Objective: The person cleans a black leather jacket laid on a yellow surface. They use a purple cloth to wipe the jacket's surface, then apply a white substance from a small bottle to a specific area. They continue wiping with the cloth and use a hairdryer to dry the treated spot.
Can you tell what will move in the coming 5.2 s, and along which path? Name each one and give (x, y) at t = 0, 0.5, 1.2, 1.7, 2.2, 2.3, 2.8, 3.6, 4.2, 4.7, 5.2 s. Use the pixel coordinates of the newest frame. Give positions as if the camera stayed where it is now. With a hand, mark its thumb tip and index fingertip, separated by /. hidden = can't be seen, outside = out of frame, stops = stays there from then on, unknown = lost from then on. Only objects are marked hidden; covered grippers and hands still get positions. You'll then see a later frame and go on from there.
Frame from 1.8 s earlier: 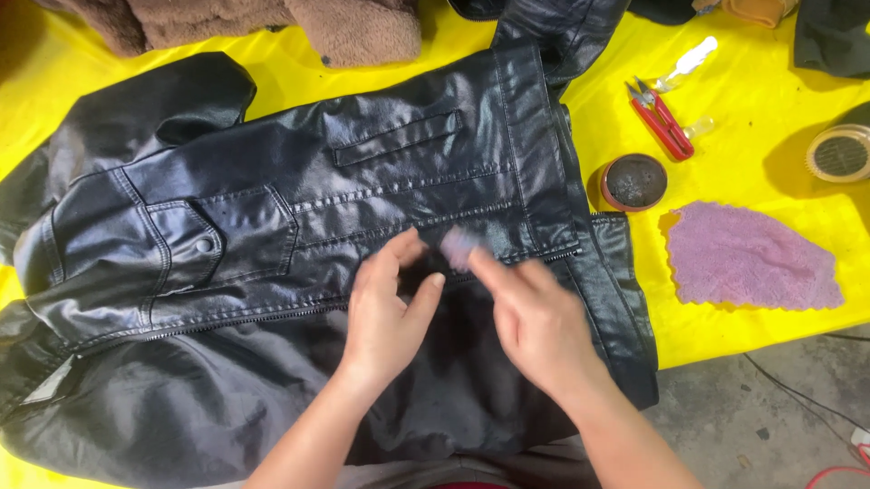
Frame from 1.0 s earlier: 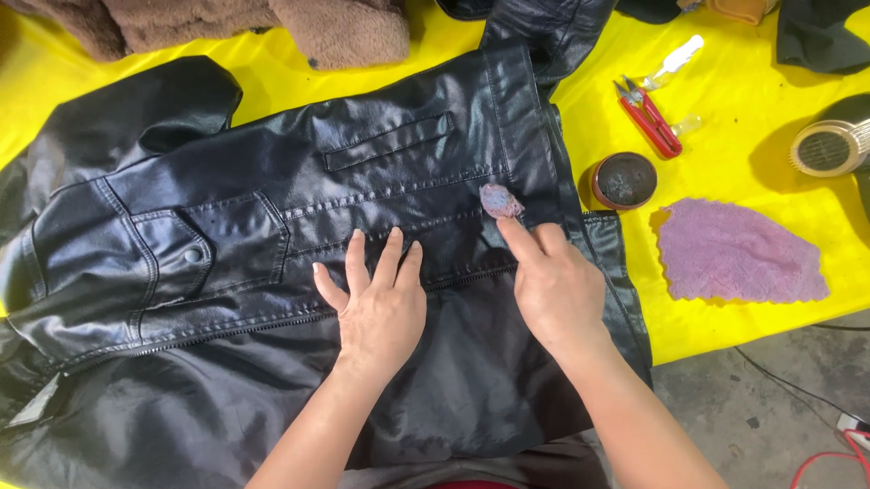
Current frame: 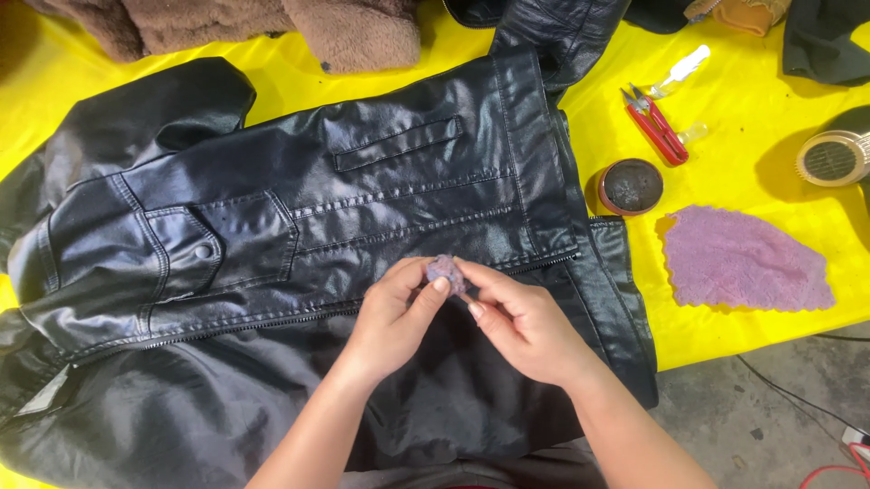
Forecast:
wooden stick applicator with purple cloth tip: (447, 276) (486, 220) (511, 210) (455, 221) (422, 228) (443, 222) (526, 240) (535, 256) stops
black and gold hair dryer: (843, 155) (843, 155) (843, 155) (843, 155) (843, 155) (843, 155) (843, 155) (843, 155) (855, 150) (863, 147) (821, 353)
left hand: (445, 280)/(450, 273) (414, 278)/(413, 255) (415, 280)/(415, 258) (414, 280)/(414, 258) (410, 281)/(414, 258) (411, 277)/(415, 258) (414, 278)/(416, 256) (417, 273)/(416, 251) (416, 272)/(417, 250) (413, 277)/(415, 253) (477, 299)/(466, 259)
right hand: (478, 303)/(456, 263) (511, 252)/(490, 213) (531, 244)/(514, 205) (481, 256)/(458, 216) (456, 265)/(423, 228) (471, 259)/(444, 217) (547, 271)/(536, 239) outside unknown

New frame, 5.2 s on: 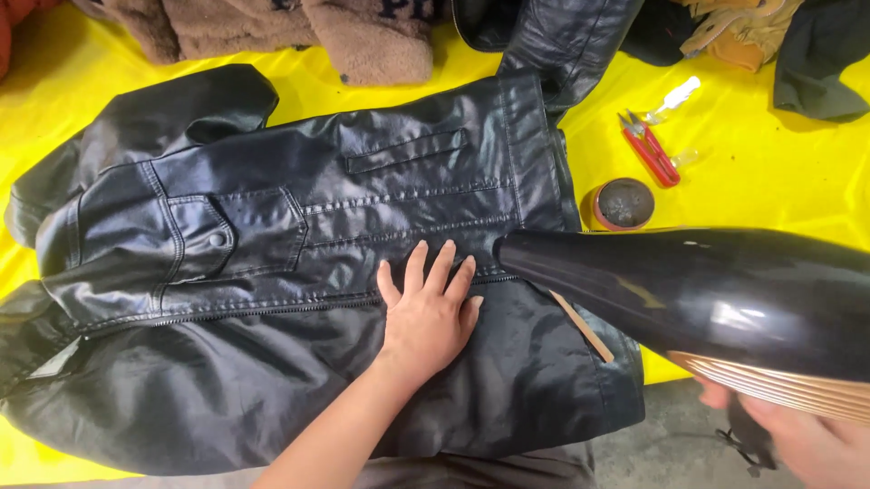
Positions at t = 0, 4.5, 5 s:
black and gold hair dryer: (761, 312) (773, 328) outside
right hand: (729, 362)/(699, 398) (775, 313)/(809, 367) outside

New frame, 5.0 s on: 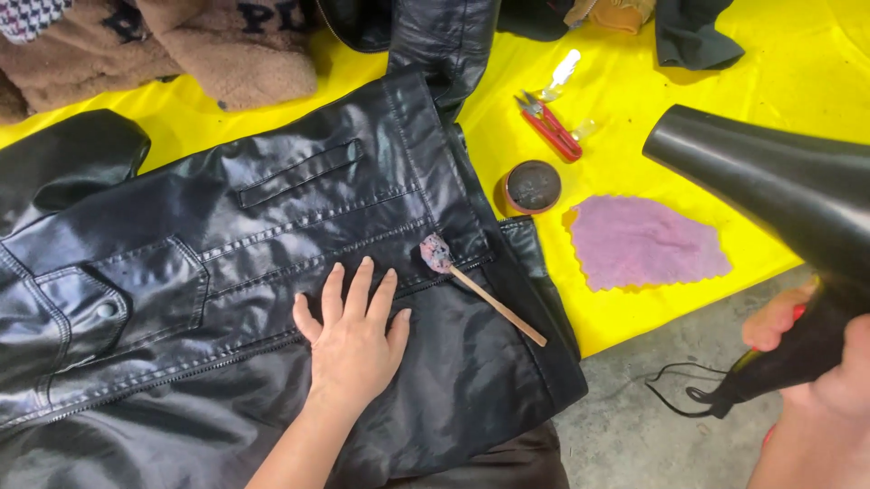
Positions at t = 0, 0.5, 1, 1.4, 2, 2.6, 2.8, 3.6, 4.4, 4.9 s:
wooden stick applicator with purple cloth tip: (451, 268) (451, 268) (451, 268) (451, 268) (451, 268) (421, 291) (383, 338) (356, 360) (358, 354) (375, 377)
black and gold hair dryer: (809, 217) (807, 231) (777, 200) (707, 140) (682, 155) stops
left hand: (404, 313)/(390, 275) (404, 313)/(390, 276) (405, 312)/(390, 274) (404, 313)/(390, 275) (403, 312)/(388, 276) (378, 330)/(365, 294) (358, 356)/(353, 303) (337, 360)/(375, 320) (360, 352)/(375, 325) (379, 366)/(395, 340)
right hand: (862, 323)/(801, 298) (823, 330)/(768, 296) (755, 248)/(775, 230) (695, 184)/(738, 164) (689, 202)/(704, 182) (474, 331)/(470, 315) (449, 368)/(436, 359) (442, 381)/(423, 362) (437, 379)/(427, 356) (428, 385)/(413, 330)

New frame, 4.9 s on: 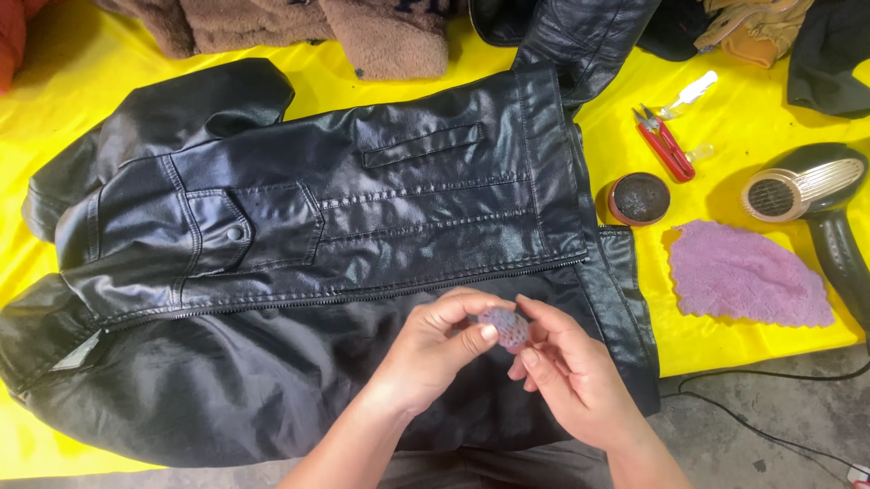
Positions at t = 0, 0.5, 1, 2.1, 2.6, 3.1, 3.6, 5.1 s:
wooden stick applicator with purple cloth tip: (506, 329) (497, 315) (488, 283) (501, 268) (467, 296) (522, 288) (656, 202) (658, 197)
left hand: (496, 325)/(508, 306) (482, 319)/(486, 307) (489, 305)/(477, 267) (469, 285)/(466, 272) (471, 302)/(472, 297) (474, 311)/(469, 275) (445, 286)/(441, 266) (446, 287)/(442, 268)
right hand: (526, 357)/(519, 304) (519, 338)/(512, 306) (507, 301)/(503, 276) (517, 314)/(517, 275) (486, 340)/(475, 305) (560, 316)/(547, 277) (679, 228)/(670, 201) (677, 228)/(667, 198)

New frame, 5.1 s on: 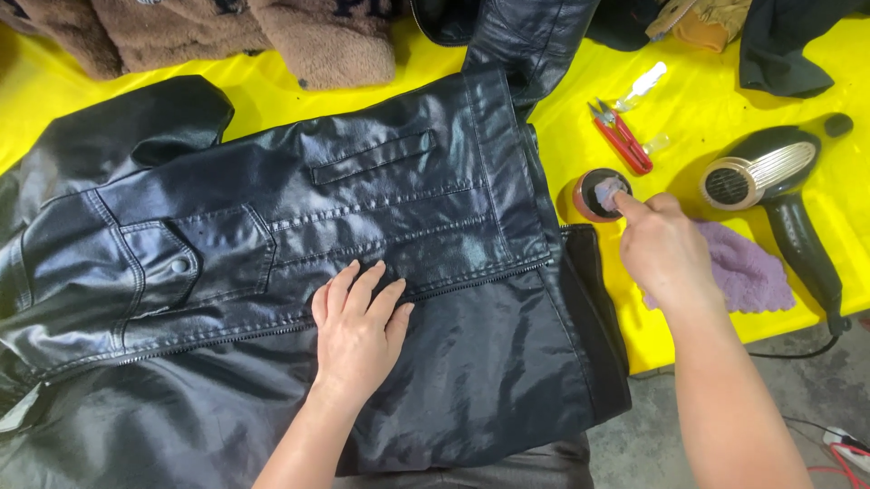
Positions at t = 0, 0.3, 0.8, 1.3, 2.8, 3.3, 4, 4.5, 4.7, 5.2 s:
wooden stick applicator with purple cloth tip: (612, 196) (574, 222) (461, 299) (436, 321) (396, 244) (393, 243) (407, 236) (475, 220) (397, 242) (486, 222)
left hand: (404, 305)/(398, 285) (401, 302)/(398, 289) (443, 323)/(424, 283) (436, 339)/(431, 312) (394, 289)/(394, 267) stops
right hand: (633, 226)/(621, 195) (594, 258)/(583, 236) (493, 333)/(468, 300) (469, 359)/(452, 323) (424, 272)/(398, 239) (421, 271)/(393, 239) (433, 266)/(407, 234) (492, 252)/(471, 215) (427, 269)/(398, 238) (505, 253)/(483, 218)

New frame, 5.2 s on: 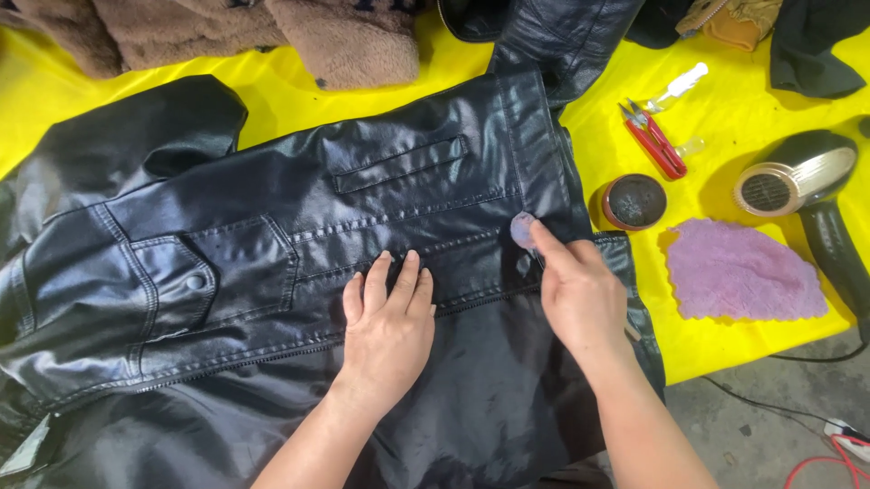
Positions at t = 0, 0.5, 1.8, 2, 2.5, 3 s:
wooden stick applicator with purple cloth tip: (525, 231) (642, 208) (476, 245) (437, 255) (523, 237) (640, 201)
right hand: (544, 263)/(522, 227) (657, 252)/(644, 206) (507, 273)/(479, 238) (472, 281)/(442, 252) (549, 265)/(528, 231) (662, 227)/(648, 198)

